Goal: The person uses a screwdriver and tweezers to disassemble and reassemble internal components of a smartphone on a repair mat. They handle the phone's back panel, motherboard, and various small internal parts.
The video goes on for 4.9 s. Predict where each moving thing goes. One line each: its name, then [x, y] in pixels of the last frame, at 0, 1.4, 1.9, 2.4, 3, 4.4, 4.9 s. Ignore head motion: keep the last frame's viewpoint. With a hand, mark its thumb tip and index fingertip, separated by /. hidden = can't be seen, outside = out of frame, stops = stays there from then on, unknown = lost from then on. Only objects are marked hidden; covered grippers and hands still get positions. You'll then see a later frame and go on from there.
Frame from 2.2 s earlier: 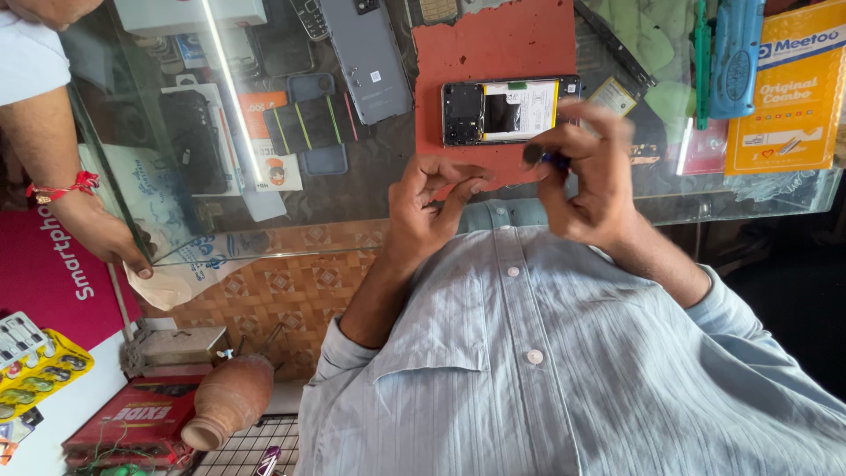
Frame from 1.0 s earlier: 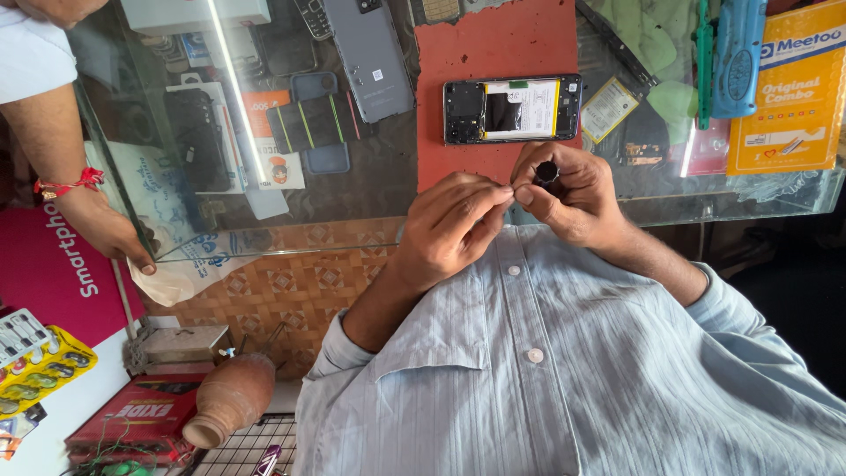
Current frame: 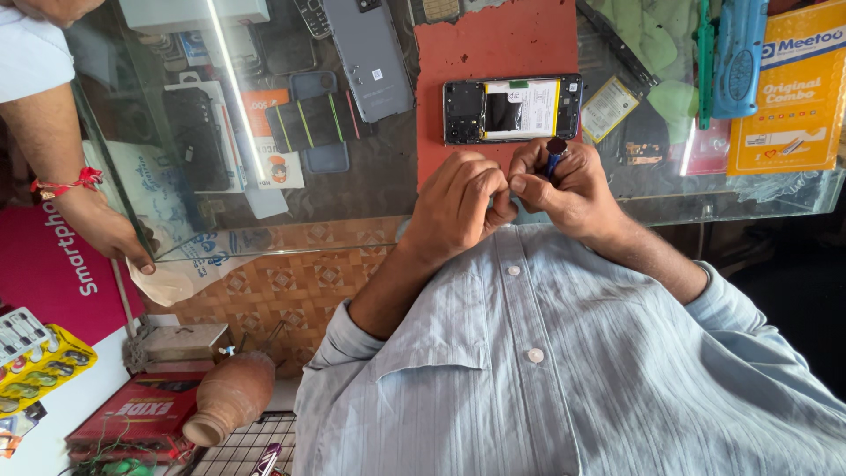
blue precision screwdriver: [553, 161] [674, 52] [571, 190] [541, 210] [613, 103] [595, 76] [594, 83]
left hand: [507, 176]/[499, 177] [479, 173]/[481, 175] [507, 182]/[492, 177] [500, 179]/[494, 169] [569, 113]/[573, 101] [391, 130]/[401, 117] [443, 143]/[438, 141]
right hand: [516, 180]/[519, 187] [651, 75]/[660, 42] [545, 193]/[593, 176] [528, 204]/[560, 213] [608, 110]/[653, 102] [584, 94]/[625, 70] [568, 97]/[625, 83]

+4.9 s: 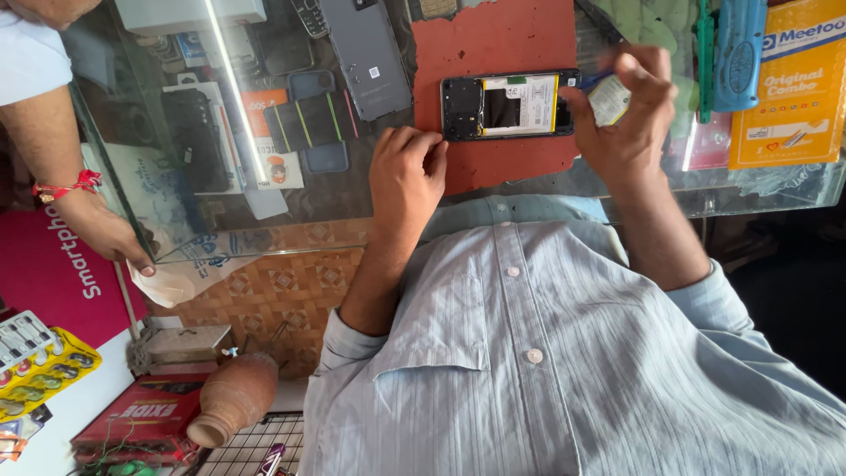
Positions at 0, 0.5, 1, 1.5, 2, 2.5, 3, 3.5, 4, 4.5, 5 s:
blue precision screwdriver: [595, 78] [595, 84] [606, 77] [559, 161] [533, 176] [498, 173] [496, 105] [491, 117] [484, 119] [478, 125] [488, 118]
left hand: [443, 141]/[438, 140] [442, 149]/[433, 152] [455, 165]/[430, 141] [486, 175]/[445, 149] [489, 175]/[449, 149] [478, 166]/[442, 143] [466, 131]/[443, 98] [462, 143]/[448, 103] [383, 99]/[379, 83] [362, 72]/[356, 75] [405, 108]/[398, 107]
right hand: [569, 92]/[626, 77] [576, 78]/[621, 66] [584, 81]/[643, 66] [534, 172]/[611, 151] [507, 183]/[576, 173] [499, 175]/[515, 176] [503, 112]/[522, 89] [487, 118]/[508, 101] [493, 126]/[503, 111] [470, 138]/[493, 115] [468, 129]/[496, 94]

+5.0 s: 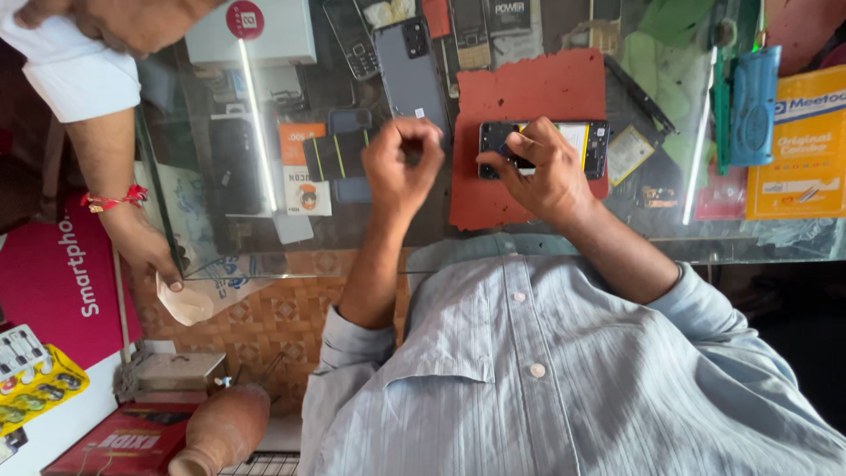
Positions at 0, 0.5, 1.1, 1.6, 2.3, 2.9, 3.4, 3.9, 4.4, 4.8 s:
blue precision screwdriver: [506, 149] [500, 142] [498, 152] [527, 156] [526, 173] [514, 172] [510, 184] [510, 178] [536, 142] [506, 161]
left hand: [435, 134]/[429, 133] [467, 170]/[456, 160] [468, 172]/[458, 164] [481, 178]/[448, 162] [489, 184]/[455, 170] [486, 181]/[454, 167] [482, 184]/[450, 171] [483, 184]/[454, 171] [503, 157]/[473, 135] [474, 184]/[466, 148]
right hand: [488, 159]/[516, 128] [496, 148]/[511, 128] [497, 164]/[506, 140] [509, 167]/[554, 149] [511, 188]/[560, 168] [503, 184]/[546, 161] [500, 193]/[531, 184] [502, 188]/[528, 177] [527, 146]/[571, 137] [505, 167]/[521, 144]

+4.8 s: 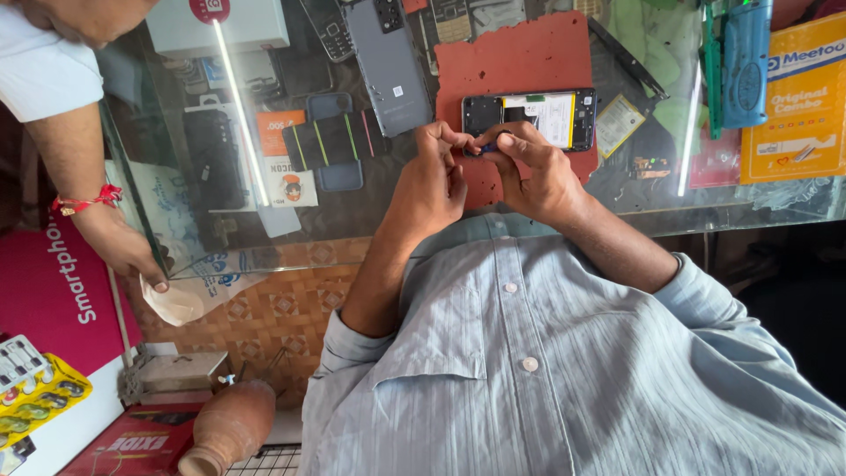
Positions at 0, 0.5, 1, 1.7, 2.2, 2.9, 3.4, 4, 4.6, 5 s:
blue precision screwdriver: [490, 147] [490, 150] [480, 149] [486, 153] [488, 150] [484, 153] [529, 142] [485, 161] [504, 142] [509, 148]
left hand: [460, 170]/[448, 134] [461, 168]/[454, 137] [367, 93]/[367, 82] [381, 101]/[374, 99] [445, 155]/[428, 140] [452, 156]/[436, 141] [468, 165]/[431, 141] [469, 161]/[434, 140] [471, 156]/[428, 142] [475, 162]/[431, 145]
right hand: [490, 152]/[504, 129] [492, 154]/[506, 135] [490, 168]/[495, 146] [468, 161]/[488, 142] [481, 156]/[494, 125] [485, 158]/[495, 146] [507, 155]/[571, 131] [492, 167]/[500, 155] [488, 156]/[539, 128] [493, 161]/[549, 136]

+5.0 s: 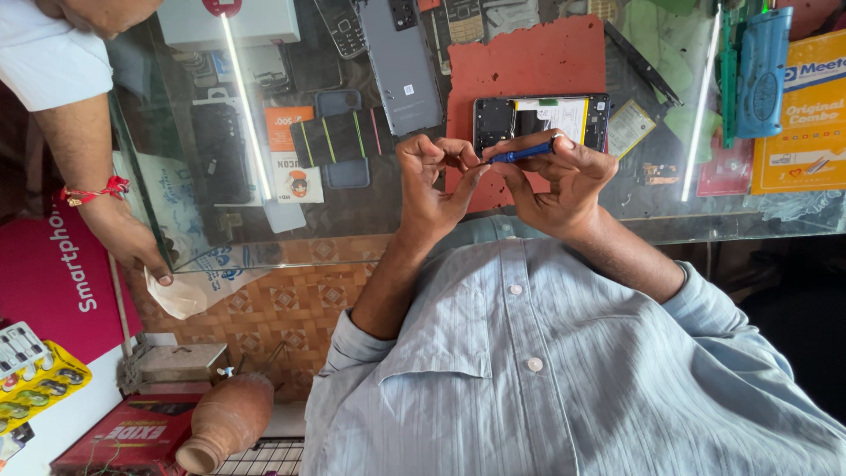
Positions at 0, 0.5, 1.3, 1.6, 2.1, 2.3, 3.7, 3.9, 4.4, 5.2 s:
blue precision screwdriver: [520, 153] [498, 158] [485, 144] [486, 145] [482, 145] [482, 145] hidden hidden [499, 135] [516, 163]
left hand: [484, 167]/[440, 149] [479, 160]/[439, 145] [462, 164]/[446, 134] [462, 162]/[446, 133] [458, 160]/[440, 134] [429, 137]/[414, 125] [400, 107]/[391, 105] [404, 110]/[384, 96] [450, 153]/[417, 132] [487, 165]/[458, 165]
right hand: [502, 166]/[560, 143] [495, 167]/[524, 155] [491, 152]/[496, 117] [492, 152]/[496, 124] [481, 158]/[501, 135] [470, 154]/[487, 128] [477, 152]/[476, 139] [477, 154]/[481, 146] [489, 147]/[505, 138] [505, 175]/[544, 155]

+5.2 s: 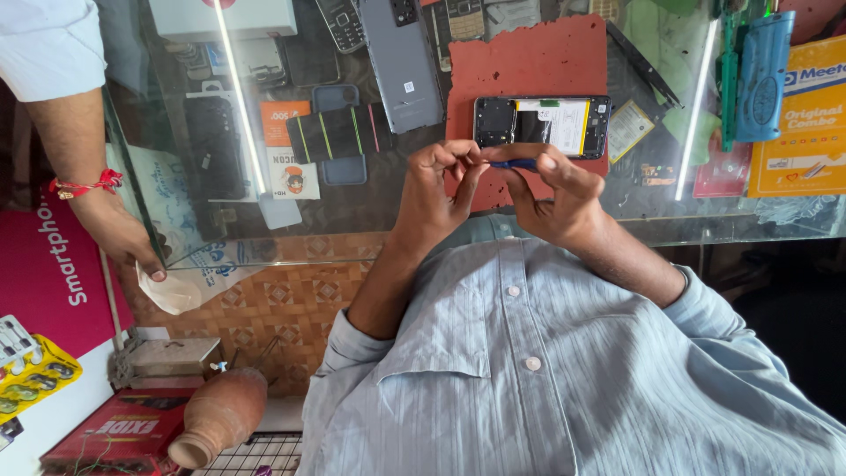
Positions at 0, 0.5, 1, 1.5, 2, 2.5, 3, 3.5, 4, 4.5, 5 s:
blue precision screwdriver: [517, 163] [499, 83] [493, 89] [496, 84] [493, 81] [487, 81] [556, 98] [527, 172] [493, 226] [491, 224] [487, 220]
left hand: [485, 163]/[456, 163] [471, 106]/[458, 75] [479, 115]/[454, 77] [421, 99]/[410, 77] [401, 98]/[395, 99] [425, 104]/[415, 102] [466, 152]/[434, 128] [488, 177]/[452, 152] [484, 196]/[455, 173] stops
right hand: [504, 174]/[546, 155] [502, 93]/[518, 63] [482, 101]/[519, 77] [475, 93]/[512, 62] [470, 91]/[501, 52] [482, 82]/[504, 60] [526, 120]/[594, 79] [515, 183]/[572, 164] [493, 215]/[489, 245] [490, 213]/[489, 243] [490, 209]/[482, 240]

